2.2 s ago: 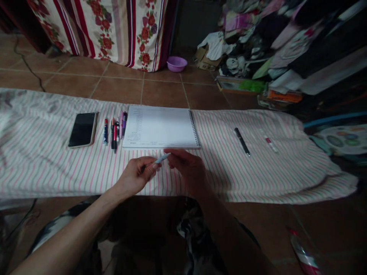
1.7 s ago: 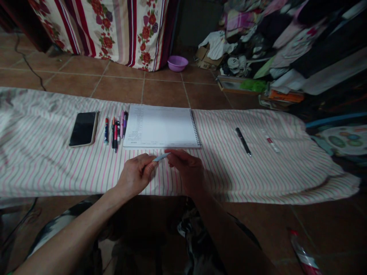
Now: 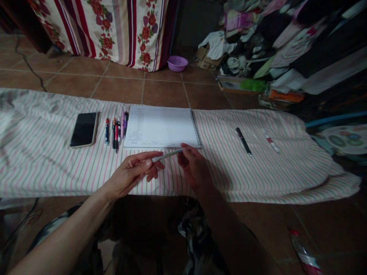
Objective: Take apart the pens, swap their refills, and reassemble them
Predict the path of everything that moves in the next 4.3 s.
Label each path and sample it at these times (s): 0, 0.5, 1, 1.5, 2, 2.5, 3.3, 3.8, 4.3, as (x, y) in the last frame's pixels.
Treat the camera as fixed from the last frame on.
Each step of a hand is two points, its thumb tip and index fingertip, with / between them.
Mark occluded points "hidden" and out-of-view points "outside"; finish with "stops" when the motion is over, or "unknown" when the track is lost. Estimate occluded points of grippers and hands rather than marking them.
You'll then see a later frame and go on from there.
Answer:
pale blue-green pen: (166, 156) (168, 161) (169, 162) (169, 160) (198, 152) (194, 150) (193, 151) (194, 149) (199, 149)
left hand: (154, 162)/(162, 154) (162, 177)/(167, 166) (164, 176)/(168, 168) (162, 173)/(171, 163) (158, 162)/(166, 157) (163, 161)/(167, 157) (166, 162)/(169, 158) (165, 163)/(169, 159) (165, 163)/(171, 152)
right hand: (183, 148)/(183, 145) (178, 147)/(177, 145) (180, 147)/(177, 145) (169, 158)/(167, 147) (185, 142)/(183, 149) (184, 143)/(184, 150) (188, 142)/(188, 149) (188, 139)/(186, 147) (184, 144)/(186, 146)

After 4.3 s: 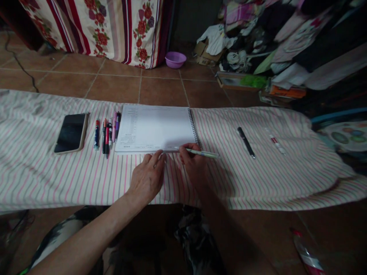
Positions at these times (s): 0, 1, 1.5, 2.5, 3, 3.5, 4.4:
right hand: (182, 147)/(183, 149) (177, 149)/(175, 151) (178, 148)/(176, 150) (178, 149)/(176, 151) (179, 148)/(177, 150) stops

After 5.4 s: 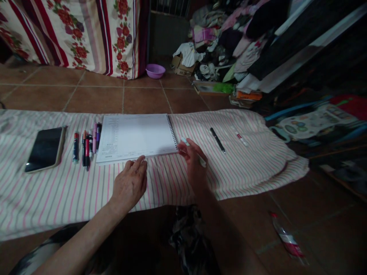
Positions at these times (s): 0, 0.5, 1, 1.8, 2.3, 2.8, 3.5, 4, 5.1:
pale blue-green pen: (195, 154) (244, 142) (261, 143) (237, 131) (236, 131) (228, 134) (231, 134) (231, 137) (231, 137)
black pen: (217, 140) (217, 140) (217, 140) (217, 140) (217, 140) (217, 140) (217, 140) hidden (204, 140)
white pen with red label: (241, 138) (241, 138) (241, 138) (240, 137) (239, 135) (231, 136) stops
right hand: (191, 145)/(187, 140) (240, 140)/(242, 135) (252, 143)/(256, 145) (240, 134)/(242, 135) (236, 137)/(239, 138) (230, 138)/(233, 138) (231, 138)/(235, 135) unknown

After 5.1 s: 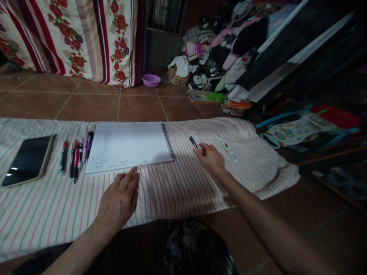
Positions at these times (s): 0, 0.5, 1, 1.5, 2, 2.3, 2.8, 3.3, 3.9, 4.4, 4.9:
red pen with black grip: (76, 160) (76, 160) (76, 160) (76, 160) (76, 160) (76, 160) (73, 157) (47, 172) (24, 213) (87, 184) (96, 179)
left hand: (136, 187)/(139, 174) (135, 187)/(140, 175) (135, 188)/(140, 175) (135, 188)/(140, 175) (107, 180)/(111, 172) (76, 172)/(71, 169) (74, 174)/(70, 176) (45, 196)/(43, 195) (64, 228)/(50, 233) (106, 183)/(103, 179) (110, 177)/(106, 172)
right hand: (199, 148)/(201, 146) (224, 147)/(228, 146) (221, 145)/(226, 145) (218, 142)/(225, 141) (175, 140)/(174, 136) (129, 169)/(123, 164) (119, 175)/(113, 169) (69, 182)/(70, 177) (36, 273)/(67, 232) (112, 188)/(107, 184) (116, 175)/(116, 170)

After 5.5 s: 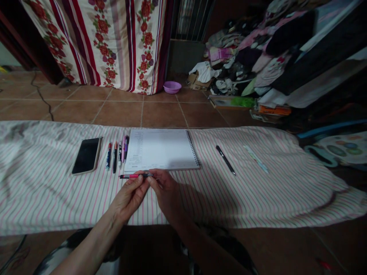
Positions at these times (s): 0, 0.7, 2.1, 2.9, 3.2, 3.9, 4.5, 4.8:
left hand: (143, 178)/(140, 173) (151, 179)/(148, 174) (147, 180)/(145, 178) stops
right hand: (150, 178)/(149, 174) (158, 177)/(157, 179) (157, 177)/(156, 181) (157, 177)/(157, 184) (157, 175)/(156, 182) (156, 175)/(157, 185) (157, 176)/(157, 180) (158, 174)/(158, 179)

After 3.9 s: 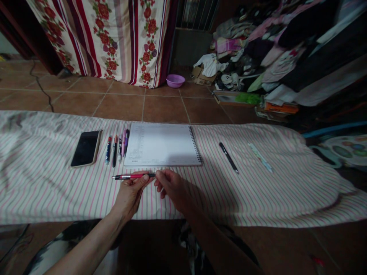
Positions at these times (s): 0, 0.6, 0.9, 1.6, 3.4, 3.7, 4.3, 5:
right hand: (157, 171)/(157, 180) (157, 172)/(157, 176) (159, 170)/(158, 174) (168, 175)/(164, 174) unknown

